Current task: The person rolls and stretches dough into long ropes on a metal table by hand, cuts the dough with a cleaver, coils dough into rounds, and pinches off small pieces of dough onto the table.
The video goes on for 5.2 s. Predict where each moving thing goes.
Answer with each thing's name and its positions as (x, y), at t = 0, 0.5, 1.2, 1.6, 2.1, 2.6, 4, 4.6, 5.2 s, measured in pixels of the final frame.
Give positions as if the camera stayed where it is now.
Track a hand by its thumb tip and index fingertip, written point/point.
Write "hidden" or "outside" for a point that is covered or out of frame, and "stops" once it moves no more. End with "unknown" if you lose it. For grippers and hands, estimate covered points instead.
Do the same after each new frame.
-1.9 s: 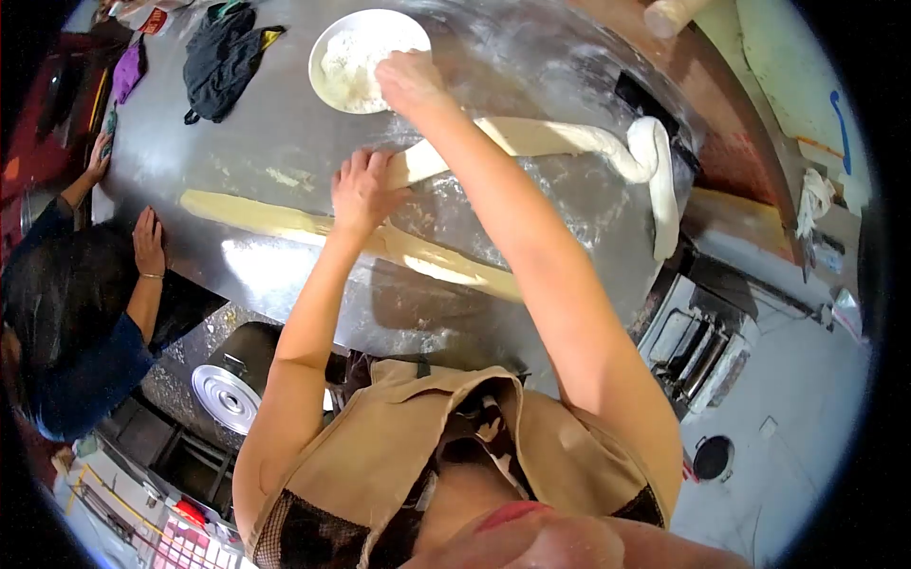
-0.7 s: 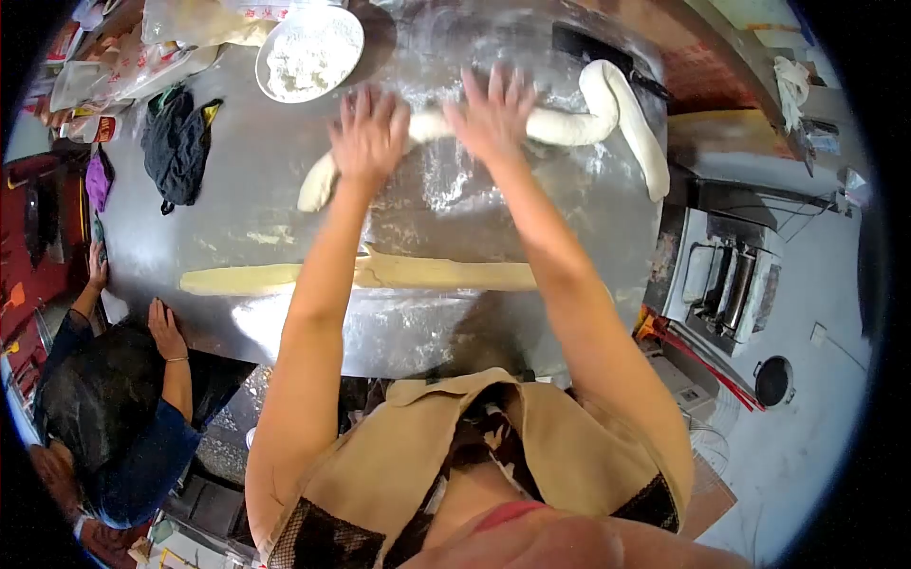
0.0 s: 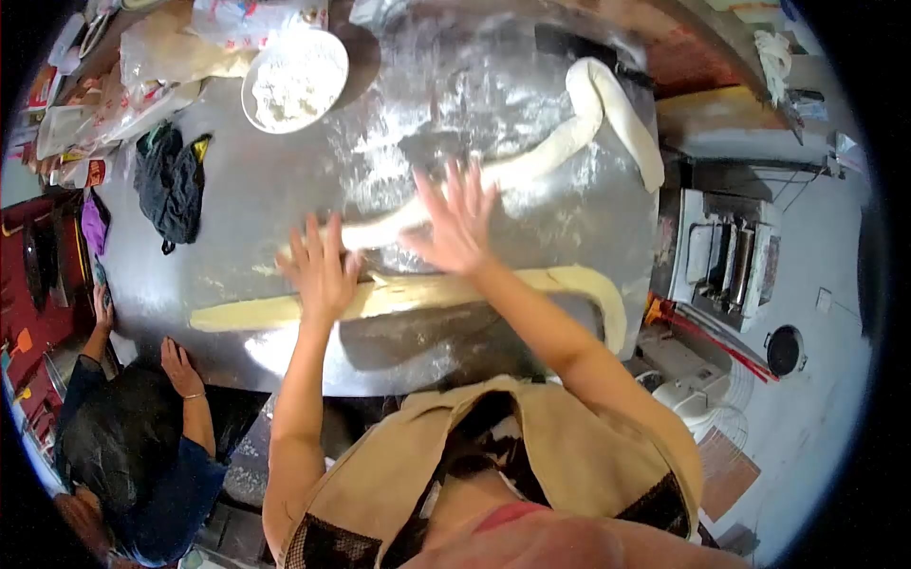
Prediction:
white dough rope: (512, 171) (499, 167) (496, 180) (493, 176) (441, 163) (445, 212) (384, 204) (389, 205) (415, 191)
left hand: (356, 244)/(332, 213) (364, 232)/(349, 197) (462, 193)/(441, 152) (470, 215)/(448, 167) (382, 204)/(384, 169) (573, 235)/(565, 190) (397, 224)/(371, 198) (370, 237)/(351, 204) (326, 230)/(282, 230)
right hand: (400, 228)/(420, 168) (355, 174)/(376, 135) (540, 198)/(552, 154) (539, 203)/(547, 157) (487, 138)/(503, 111) (579, 219)/(595, 188) (346, 67)/(332, 60) (577, 89)/(574, 81) (435, 189)/(418, 191)

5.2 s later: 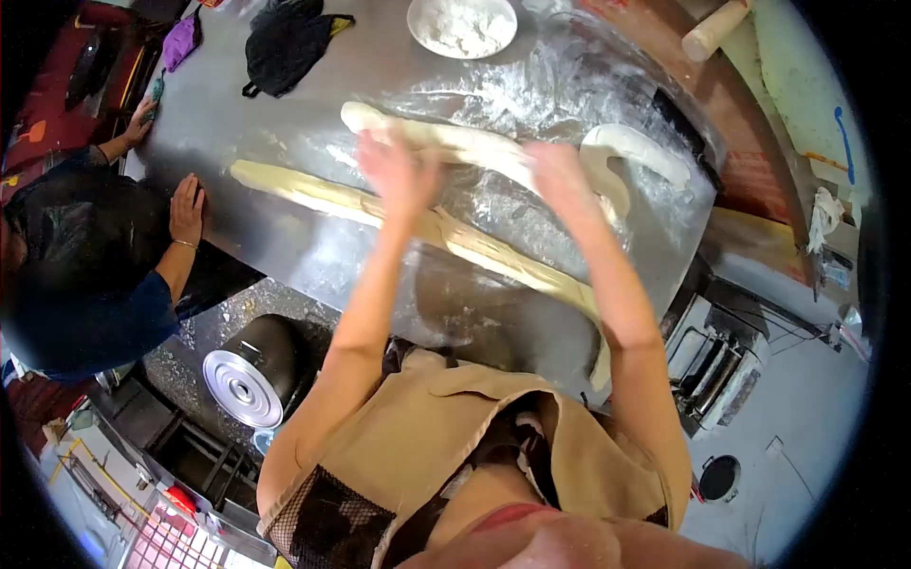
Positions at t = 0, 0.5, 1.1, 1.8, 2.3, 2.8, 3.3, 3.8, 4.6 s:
white dough rope: (512, 159) (570, 201) (553, 227) (550, 228) (595, 192) (606, 154) (632, 131) stops
yellowish dough rope: (453, 236) (453, 236) (453, 236) (453, 236) (453, 236) (453, 236) (490, 207) (448, 224) (432, 274)
left hand: (428, 146)/(391, 123) (490, 134)/(438, 101) (566, 149)/(575, 111) (577, 179)/(557, 118) (573, 165)/(597, 138) (588, 165)/(570, 126) (518, 188)/(508, 146) (469, 240)/(474, 193) (377, 276)/(379, 242)
right hand: (537, 163)/(523, 157) (520, 197)/(542, 171) (625, 130)/(672, 164) (663, 175)/(680, 175) (626, 187)/(646, 158) (623, 177)/(629, 155) (589, 249)/(615, 231) (519, 254)/(545, 232) (504, 65)/(498, 56)

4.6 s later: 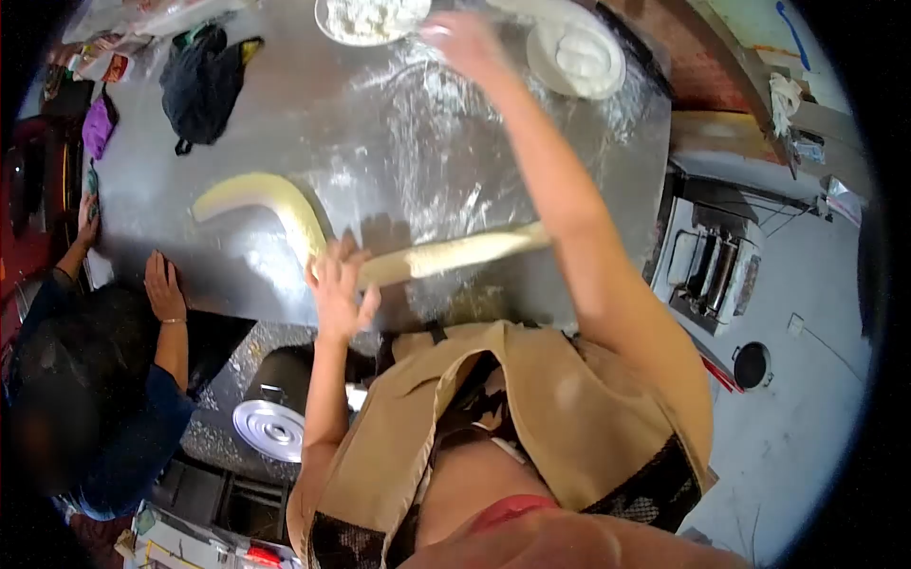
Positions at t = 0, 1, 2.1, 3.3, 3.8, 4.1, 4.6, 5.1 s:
yellowish dough rope: (420, 260) (442, 243) (492, 185) (400, 219) (370, 218) (386, 162) (417, 113) (377, 140)
left hand: (371, 286)/(362, 253) (388, 266)/(383, 234) (548, 220)/(545, 183) (371, 246)/(351, 213) (258, 201)/(254, 171) (290, 169)/(274, 144) (416, 77)/(400, 45) (349, 118)/(328, 92)
right hand: (429, 37)/(420, 30) (604, 239)/(608, 222) (590, 218)/(609, 194) (504, 217)/(521, 179) (521, 233)/(548, 204) (546, 130)/(568, 109) (490, 83)/(497, 76) (460, 97)/(489, 72)

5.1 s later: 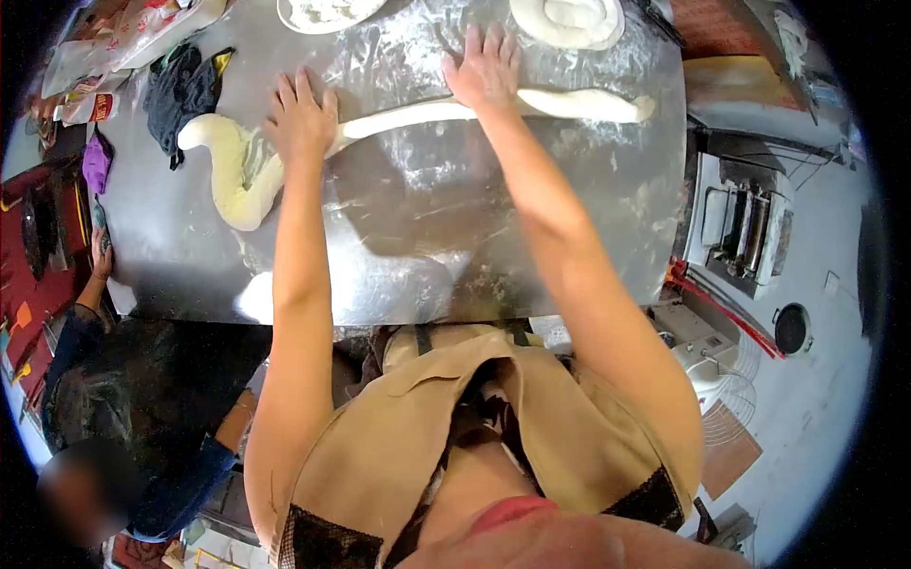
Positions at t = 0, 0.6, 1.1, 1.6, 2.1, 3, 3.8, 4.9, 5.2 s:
yellowish dough rope: (367, 125) (343, 173) (360, 184) (428, 184) (461, 204) (421, 202) (367, 159) (353, 226) (404, 257)
left hand: (330, 107)/(305, 85) (259, 226)/(243, 208) (508, 166)/(497, 126) (466, 175)/(452, 142) (451, 224)/(432, 190) (444, 223)/(430, 182) (359, 183)/(342, 154) (533, 225)/(552, 179) (504, 274)/(491, 253)
right hand: (447, 66)/(473, 36) (538, 107)/(543, 79) (501, 129)/(528, 97) (580, 178)/(594, 148) (606, 207)/(615, 180) (541, 191)/(561, 156) (566, 132)/(569, 124) (576, 168)/(567, 184) (599, 175)/(593, 196)

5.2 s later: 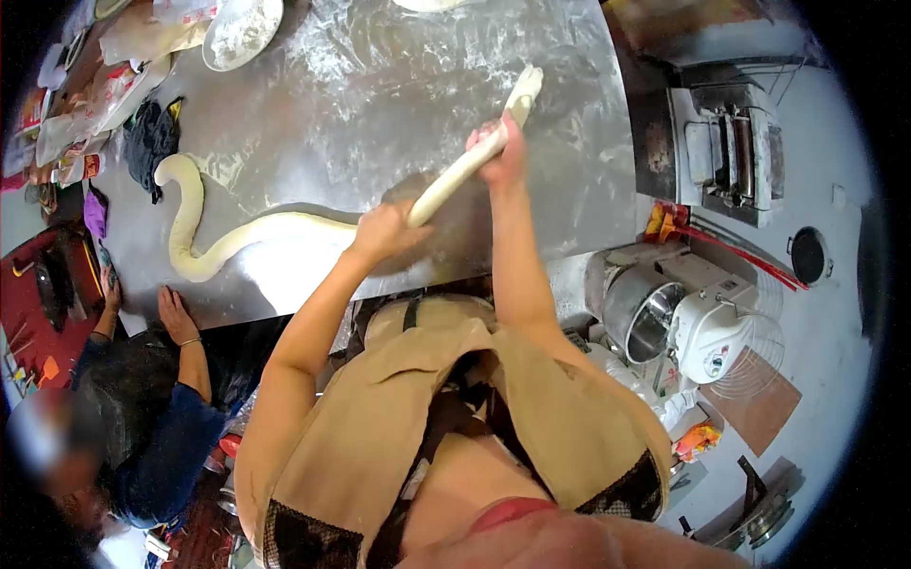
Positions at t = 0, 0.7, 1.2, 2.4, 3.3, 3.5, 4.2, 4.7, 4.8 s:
yellowish dough rope: (327, 230) (340, 210) (353, 195) (305, 218) (365, 188) (392, 185) (373, 252) (305, 267) (308, 264)
left hand: (428, 230)/(415, 214) (450, 218)/(419, 179) (345, 196)/(325, 175) (367, 218)/(346, 189) (278, 227)/(260, 211) (281, 197)/(262, 193) (428, 251)/(406, 238) (308, 286)/(284, 255) (308, 283)/(289, 247)
right hand: (503, 112)/(504, 134) (481, 158)/(497, 123) (502, 130)/(510, 97) (418, 195)/(424, 157) (553, 160)/(565, 131) (552, 81)/(557, 52) (517, 102)/(526, 113) (542, 89)/(546, 106) (539, 90)/(543, 101)

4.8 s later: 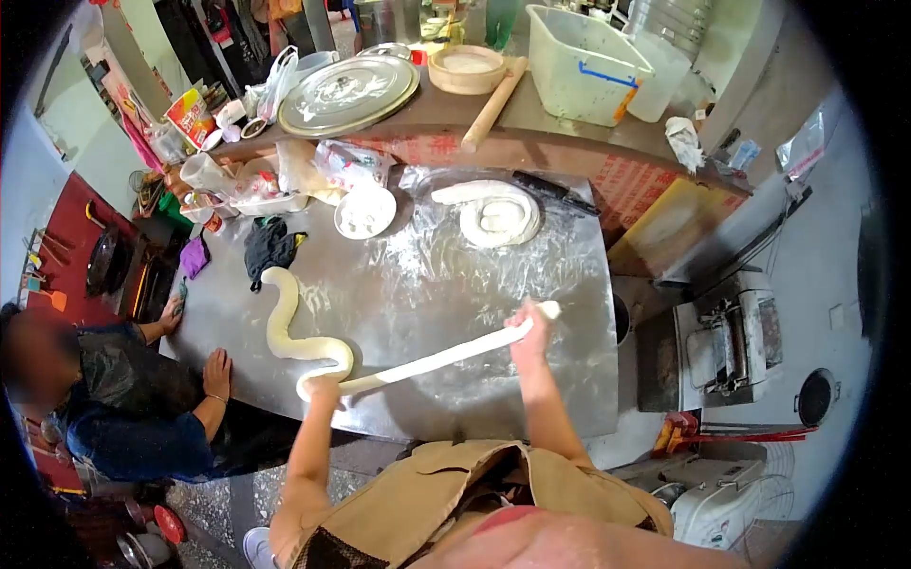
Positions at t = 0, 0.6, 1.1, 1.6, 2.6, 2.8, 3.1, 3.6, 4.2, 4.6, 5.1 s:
yellowish dough rope: (356, 384) (364, 400) (359, 385) (352, 379) (371, 374) (372, 371) (378, 360) (382, 364) (383, 358) stops
small dough piece: hidden hidden hidden (517, 302) (534, 243) stops
small dough piece: hidden hidden hidden hidden hidden (524, 300) (532, 260) stops
small dough piece: hidden hidden hidden hidden hidden hidden hidden (534, 301) (541, 264) stops
small dough piece: hidden hidden hidden hidden hidden hidden hidden hidden hidden (545, 297) (549, 276)
left hand: (341, 410)/(338, 379) (523, 341)/(521, 320) (526, 329)/(519, 308) (513, 318)/(512, 303) (514, 324)/(511, 312) (518, 323)/(514, 315) (527, 310)/(522, 286) (527, 322)/(526, 312) (532, 328)/(531, 301) (541, 329)/(535, 322) (530, 334)/(532, 318)
right hand: (530, 303)/(533, 311) (511, 313)/(525, 308) (525, 325)/(528, 311) (508, 306)/(520, 304) (510, 306)/(519, 307) (510, 303)/(525, 310) (537, 277)/(551, 278) (525, 304)/(536, 305) (526, 319)/(525, 312) (527, 300)/(538, 306) (527, 323)/(529, 315)

